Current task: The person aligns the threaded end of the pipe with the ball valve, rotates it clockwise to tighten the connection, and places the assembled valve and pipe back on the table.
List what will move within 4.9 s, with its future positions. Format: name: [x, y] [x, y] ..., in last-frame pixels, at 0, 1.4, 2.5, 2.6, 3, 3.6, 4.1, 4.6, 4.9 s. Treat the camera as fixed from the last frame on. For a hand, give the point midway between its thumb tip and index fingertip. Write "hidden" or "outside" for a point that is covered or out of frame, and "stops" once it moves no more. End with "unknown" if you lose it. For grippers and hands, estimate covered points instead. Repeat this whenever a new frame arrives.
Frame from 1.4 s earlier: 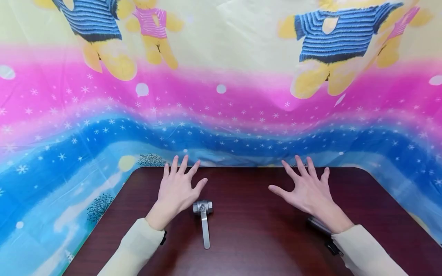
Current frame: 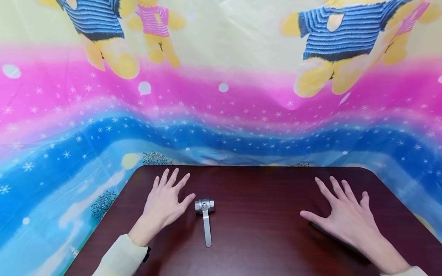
metal ball valve with lever handle: [205, 208] [205, 208] [205, 207] [205, 207] [205, 207] [204, 208] [203, 202] [209, 198] [211, 195]
threaded steel pipe: hidden [342, 234] [341, 227] [341, 226] [341, 226] [333, 221] [318, 214] [296, 202] [286, 198]
left hand: [193, 186] [203, 209] [207, 208] [207, 207] [205, 206] [205, 208] [204, 202] [208, 196] [210, 194]
right hand: [313, 195] [355, 244] [358, 232] [357, 231] [357, 229] [351, 223] [338, 216] [316, 205] [305, 199]

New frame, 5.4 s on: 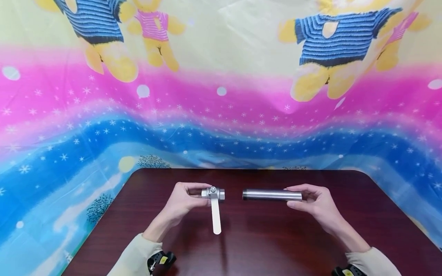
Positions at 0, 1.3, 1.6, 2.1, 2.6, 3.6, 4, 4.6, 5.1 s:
threaded steel pipe: [272, 195] [261, 198] stops
right hand: [291, 196] [280, 199] [279, 198] [279, 198] [279, 198] [278, 199] [277, 198] [277, 193] [278, 197]

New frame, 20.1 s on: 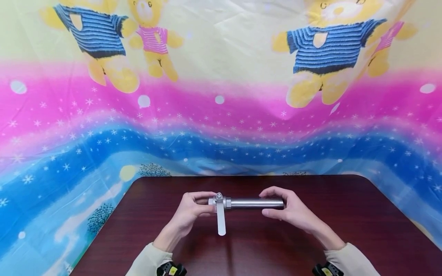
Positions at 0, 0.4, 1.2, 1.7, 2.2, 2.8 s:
metal ball valve with lever handle: [220, 205] [220, 205] [220, 206] [219, 210] [217, 213] [217, 214]
threaded steel pipe: [257, 203] [257, 204] [256, 204] [250, 208] [247, 212] [246, 213]
left hand: [220, 203] [220, 204] [220, 204] [220, 210] [218, 214] [218, 215]
right hand: [265, 205] [265, 205] [266, 208] [263, 211] [263, 214] [262, 215]

